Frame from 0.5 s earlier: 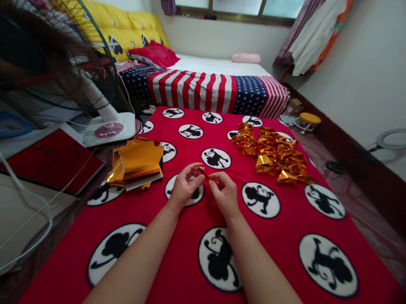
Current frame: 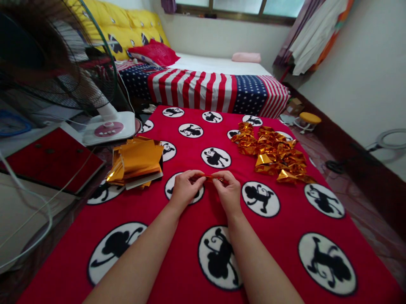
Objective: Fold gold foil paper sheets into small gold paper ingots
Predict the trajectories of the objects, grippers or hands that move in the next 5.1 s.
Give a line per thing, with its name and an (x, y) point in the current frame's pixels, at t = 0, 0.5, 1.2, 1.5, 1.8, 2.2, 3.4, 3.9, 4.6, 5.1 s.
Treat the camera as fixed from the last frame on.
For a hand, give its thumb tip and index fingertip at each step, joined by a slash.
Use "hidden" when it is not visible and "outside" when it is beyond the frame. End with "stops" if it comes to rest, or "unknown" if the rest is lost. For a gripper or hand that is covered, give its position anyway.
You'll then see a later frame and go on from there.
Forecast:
folded gold foil paper: (209, 177) (209, 178) (208, 179) (209, 178) (208, 177) (208, 177) (211, 185) stops
left hand: (205, 179)/(205, 175) (204, 181)/(207, 179) (204, 181)/(206, 177) (202, 182)/(206, 178) (198, 181)/(202, 176) (197, 176)/(199, 173) (200, 183)/(198, 189) stops
right hand: (216, 178)/(212, 177) (213, 178)/(214, 177) (217, 182)/(213, 179) (215, 181)/(213, 176) (219, 180)/(217, 175) (218, 180)/(216, 183) (223, 186)/(222, 194) (224, 188)/(224, 196) (223, 189)/(224, 197) (223, 191)/(225, 196)

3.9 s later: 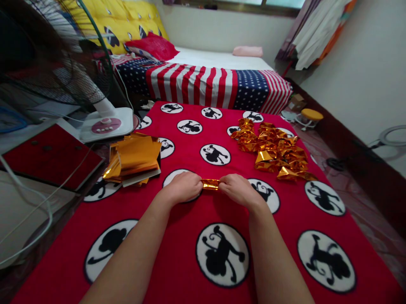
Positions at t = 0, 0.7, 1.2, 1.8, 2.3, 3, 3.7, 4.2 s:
right hand: (223, 185)/(222, 193) (222, 187)/(223, 194) (221, 188)/(224, 194) (221, 188)/(222, 194) (218, 188)/(222, 194) (219, 184)/(222, 190) (215, 177)/(217, 185) (217, 177)/(218, 185)

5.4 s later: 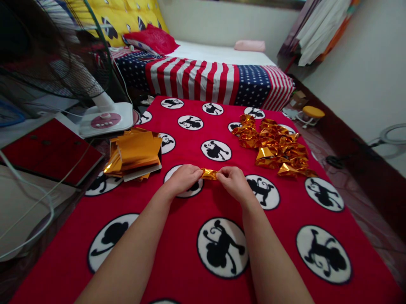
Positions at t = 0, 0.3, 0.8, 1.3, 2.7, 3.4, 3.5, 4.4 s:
folded gold foil paper: (209, 174) (209, 174) (209, 173) (208, 169) (209, 167) (212, 167) (212, 166) (210, 169)
left hand: (202, 171)/(198, 183) (202, 172)/(199, 183) (203, 172)/(199, 182) (200, 162)/(199, 174) (201, 162)/(201, 168) (206, 168)/(201, 164) (206, 173)/(203, 164) (204, 166)/(200, 173)
right hand: (217, 174)/(218, 182) (218, 175)/(219, 182) (218, 173)/(218, 180) (217, 169)/(214, 172) (217, 166)/(216, 166) (219, 166)/(219, 161) (219, 167)/(219, 160) (219, 169)/(215, 173)

